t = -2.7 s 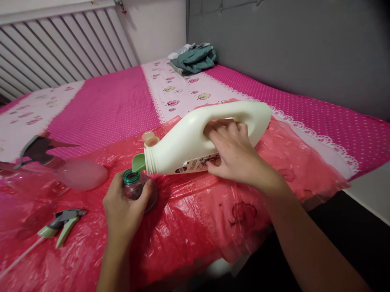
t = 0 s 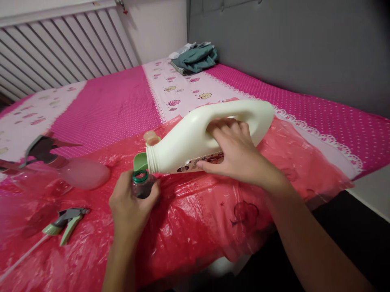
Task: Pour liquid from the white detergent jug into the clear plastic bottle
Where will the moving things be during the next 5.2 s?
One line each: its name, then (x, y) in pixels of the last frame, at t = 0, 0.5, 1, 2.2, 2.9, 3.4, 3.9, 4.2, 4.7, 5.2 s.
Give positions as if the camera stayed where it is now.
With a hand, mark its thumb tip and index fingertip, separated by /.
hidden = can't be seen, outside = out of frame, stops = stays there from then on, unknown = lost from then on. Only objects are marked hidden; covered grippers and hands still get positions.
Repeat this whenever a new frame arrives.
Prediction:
right hand: (195, 160)/(202, 130) (194, 160)/(202, 130) (193, 160)/(204, 130) (206, 151)/(200, 132) (214, 151)/(199, 128) (204, 154)/(200, 132) (207, 152)/(200, 131) stops

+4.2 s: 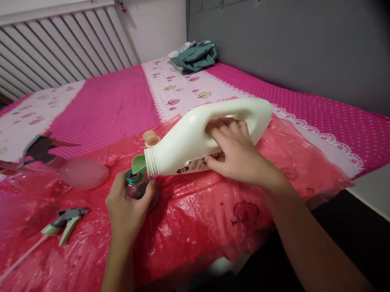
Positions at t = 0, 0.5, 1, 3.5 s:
white detergent jug: (199, 139) (199, 138) (201, 134) (206, 132)
right hand: (206, 153)/(200, 131) (206, 153)/(200, 130) (208, 153)/(201, 128) (201, 153)/(200, 121)

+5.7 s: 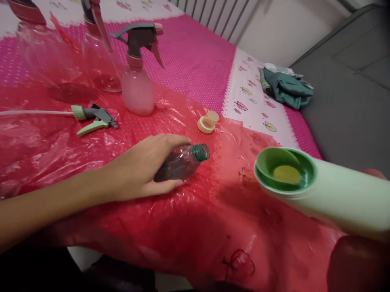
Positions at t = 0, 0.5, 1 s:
clear plastic bottle with green neck: (179, 163) (186, 170) (188, 173)
left hand: (183, 181)/(194, 145) (187, 187)/(203, 153) (187, 188)/(202, 157)

